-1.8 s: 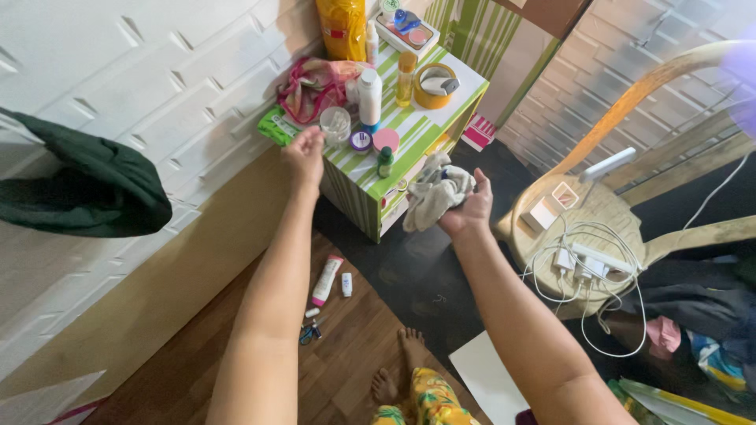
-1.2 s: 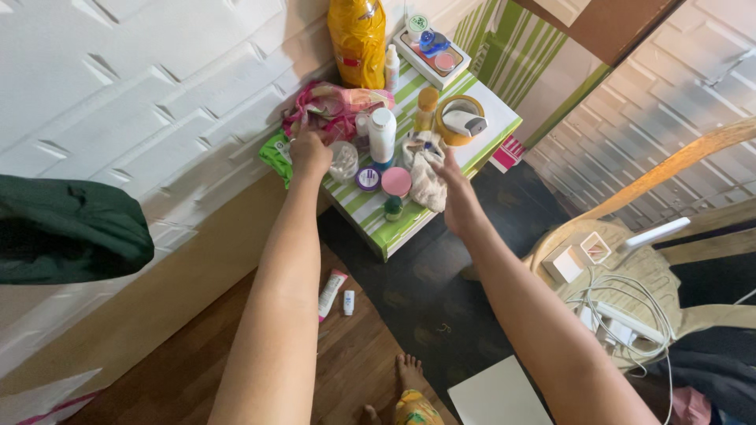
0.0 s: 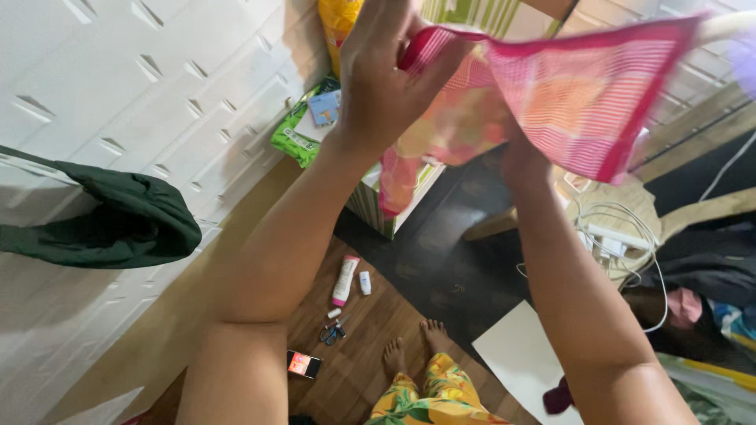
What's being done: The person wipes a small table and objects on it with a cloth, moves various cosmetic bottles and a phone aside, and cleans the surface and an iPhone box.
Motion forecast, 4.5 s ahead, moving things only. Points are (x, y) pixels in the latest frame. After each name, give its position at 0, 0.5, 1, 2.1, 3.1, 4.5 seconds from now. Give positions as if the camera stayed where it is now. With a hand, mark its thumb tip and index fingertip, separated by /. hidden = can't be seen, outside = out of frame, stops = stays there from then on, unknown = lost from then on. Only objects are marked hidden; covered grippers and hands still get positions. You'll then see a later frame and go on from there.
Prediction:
pink plaid cloth: (520, 100) (548, 209) (587, 215) (673, 213) outside hidden
left hand: (470, 46)/(444, 16) (484, 149)/(502, 141) (513, 139)/(521, 149) (617, 157)/(597, 149) outside (470, 222)/(475, 187)
right hand: (501, 109)/(508, 95) (624, 199)/(623, 189) (680, 237)/(651, 214) (728, 227)/(713, 236) outside (459, 217)/(449, 197)

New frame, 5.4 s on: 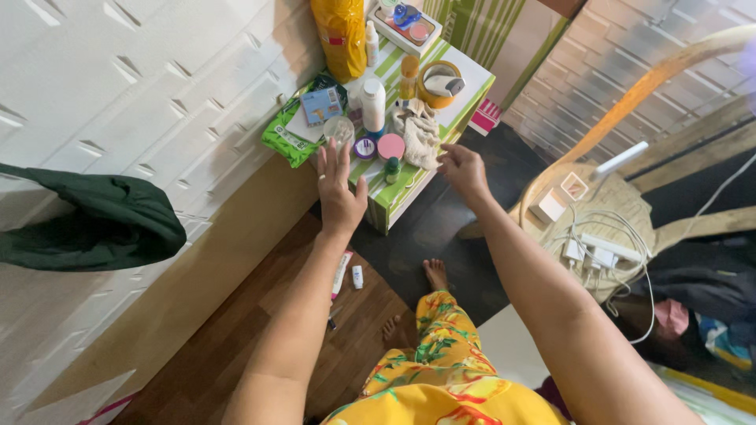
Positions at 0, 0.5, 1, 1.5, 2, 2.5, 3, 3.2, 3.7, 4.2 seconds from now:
small white phone with a dark end: (443, 85) (443, 85) (434, 101) (485, 106) (552, 202) (650, 204) (627, 187) (623, 186) (629, 185) (654, 184)
left hand: (361, 178)/(345, 143) (414, 100)/(413, 69) (417, 84)/(420, 70) (502, 115)/(458, 76) (545, 180)/(525, 165) (592, 211)/(573, 199) (605, 207)/(584, 197) (601, 209)/(584, 200) stops
right hand: (444, 159)/(442, 146) (468, 115)/(460, 79) (446, 101)/(440, 84) (526, 93)/(506, 96) (588, 210)/(579, 204) (670, 207)/(677, 205) (639, 183)/(646, 180) (636, 182)/(644, 178) (639, 183)/(657, 177) (676, 184)/(682, 175)

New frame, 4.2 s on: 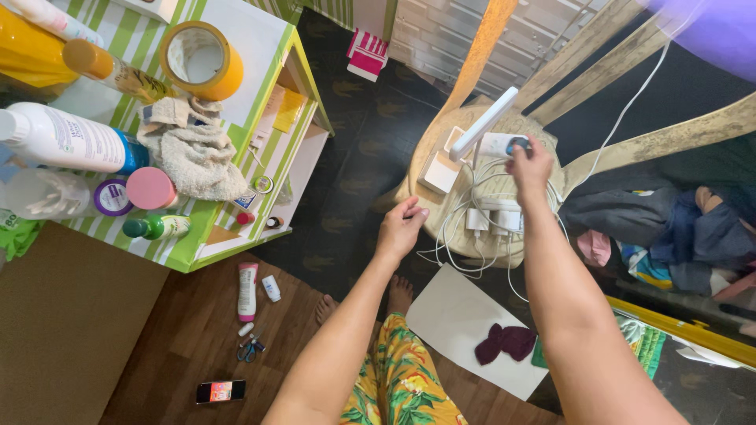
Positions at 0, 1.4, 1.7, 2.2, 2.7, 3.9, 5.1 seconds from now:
small white phone with a dark end: (504, 145) (402, 197) (400, 195) (406, 194) (407, 196) (486, 210) (494, 151)
left hand: (426, 211)/(415, 197) (412, 206)/(400, 189) (410, 207)/(400, 189) (414, 206)/(403, 187) (414, 207)/(403, 189) (459, 233)/(445, 200) (435, 224)/(424, 209)
right hand: (516, 148)/(523, 136) (463, 161)/(464, 151) (468, 149)/(473, 141) (462, 130)/(466, 128) (486, 131)/(480, 130) (505, 206)/(504, 198) (467, 181)/(460, 183)

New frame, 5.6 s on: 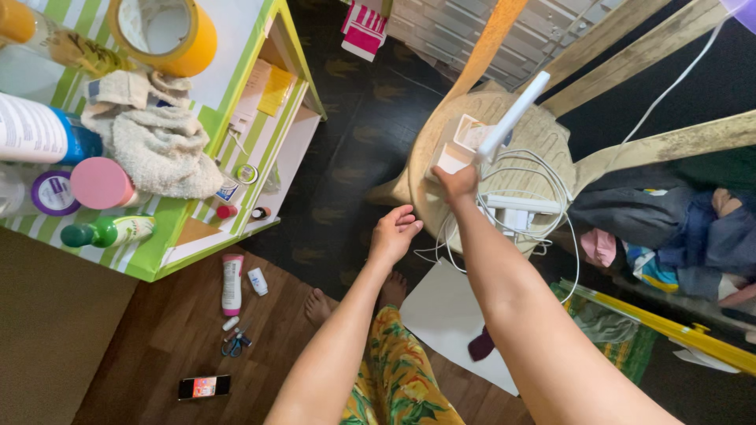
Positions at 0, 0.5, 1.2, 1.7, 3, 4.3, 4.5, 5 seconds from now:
white desk lamp with organizer base: (461, 146) (460, 153) (395, 184) stops
small green bottle: (109, 231) (109, 231) (109, 231) (33, 238) outside hidden hidden outside
slim yellow bottle with gold cap: (57, 39) (57, 39) (57, 39) (57, 39) (57, 39) outside outside outside
left hand: (420, 224)/(410, 208) (403, 215)/(391, 196) (0, 274)/outside (19, 253)/outside outside outside outside outside
right hand: (431, 165)/(446, 155) (438, 177)/(474, 162) (240, 238)/(229, 220) (102, 246)/(79, 208) (41, 145)/(14, 99) outside outside (158, 193)/(103, 155)

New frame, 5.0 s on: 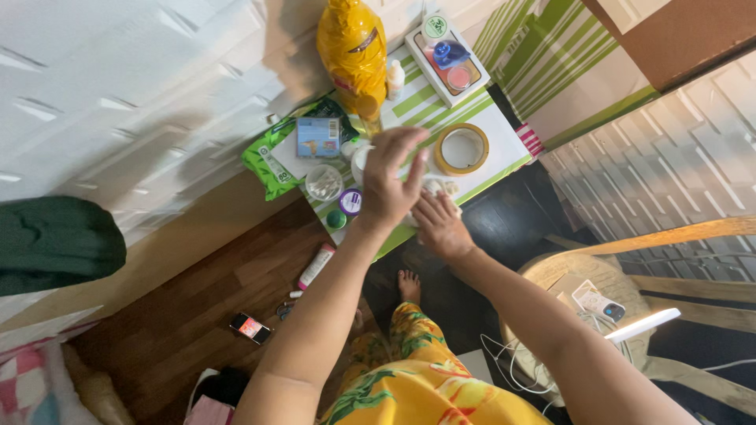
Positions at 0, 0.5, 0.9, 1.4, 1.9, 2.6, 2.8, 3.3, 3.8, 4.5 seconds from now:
beige wiping cloth: (437, 192) (540, 164) (463, 151) (426, 166) (409, 127) (430, 130) (453, 134) (416, 130) (416, 189) (436, 194)
slim yellow bottle with gold cap: (370, 114) (370, 114) (370, 114) (370, 114) (370, 114) (370, 114) (358, 114) (388, 115) (399, 129) (406, 149)
roll of yellow tape: (462, 149) (462, 154) (426, 204) (408, 218) (406, 216) (390, 230) stops
left hand: (423, 150)/(421, 131) (456, 178)/(461, 168) (429, 230)/(427, 224) (413, 242)/(410, 237) (410, 244)/(409, 236) (378, 139)/(371, 119) (364, 124)/(345, 94) (400, 121)/(380, 110) (387, 131)/(383, 100) (411, 176)/(412, 133)
right hand: (421, 234)/(414, 201) (563, 157)/(568, 136) (450, 181)/(449, 168) (427, 197)/(414, 179) (403, 155)/(391, 144) (405, 182)/(396, 149) (415, 162)/(416, 131) (426, 130)/(428, 111) (404, 175)/(413, 135) (410, 124)/(426, 123)

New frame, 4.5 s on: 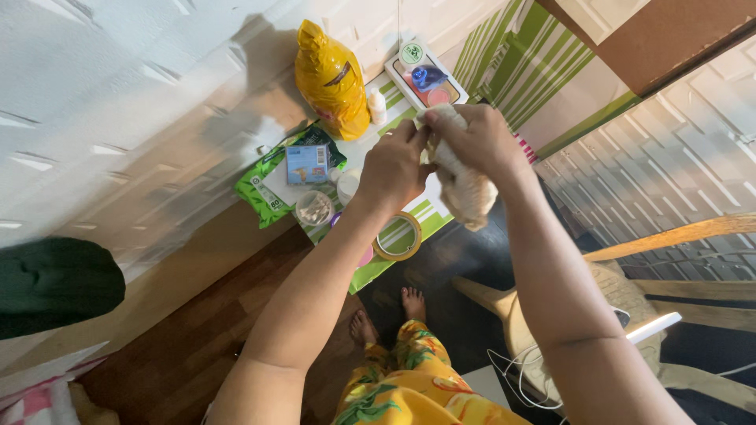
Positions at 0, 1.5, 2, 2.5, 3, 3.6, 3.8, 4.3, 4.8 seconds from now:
beige wiping cloth: (463, 175) (493, 148) (481, 157) stops
small green bottle: (359, 225) (359, 225) (359, 225) (359, 225) (359, 225) (364, 209) (365, 210) hidden hidden
pink-lidded jar: (365, 255) (365, 255) (365, 255) (365, 255) (365, 255) (365, 255) (365, 255) (388, 231) (402, 223)
small purple-lidded jar: (337, 220) (337, 220) (337, 220) (337, 220) (337, 220) (337, 220) (337, 220) (337, 220) (380, 187)
slim yellow bottle with gold cap: (428, 142) hidden hidden (434, 144) (455, 168) (456, 177) (456, 180) (457, 187) (511, 215)
white bottle with blue base: (348, 187) (348, 187) (348, 187) (348, 187) (348, 187) (382, 163) (378, 163) (398, 166) (442, 219)
left hand: (434, 167)/(432, 126) (426, 129)/(421, 112) (430, 139)/(431, 128) (345, 178)/(333, 159) (336, 229)/(328, 206) (372, 220)/(360, 188) (374, 212)/(368, 191) (386, 219)/(371, 198) (408, 239)/(394, 181)
right hand: (430, 116)/(443, 117) (468, 169)/(466, 146) (461, 140)/(462, 130) (428, 148)/(431, 120) (457, 162)/(463, 134) (376, 158)/(394, 110) (377, 167)/(387, 119) (393, 159)/(400, 121) (454, 206)/(463, 160)

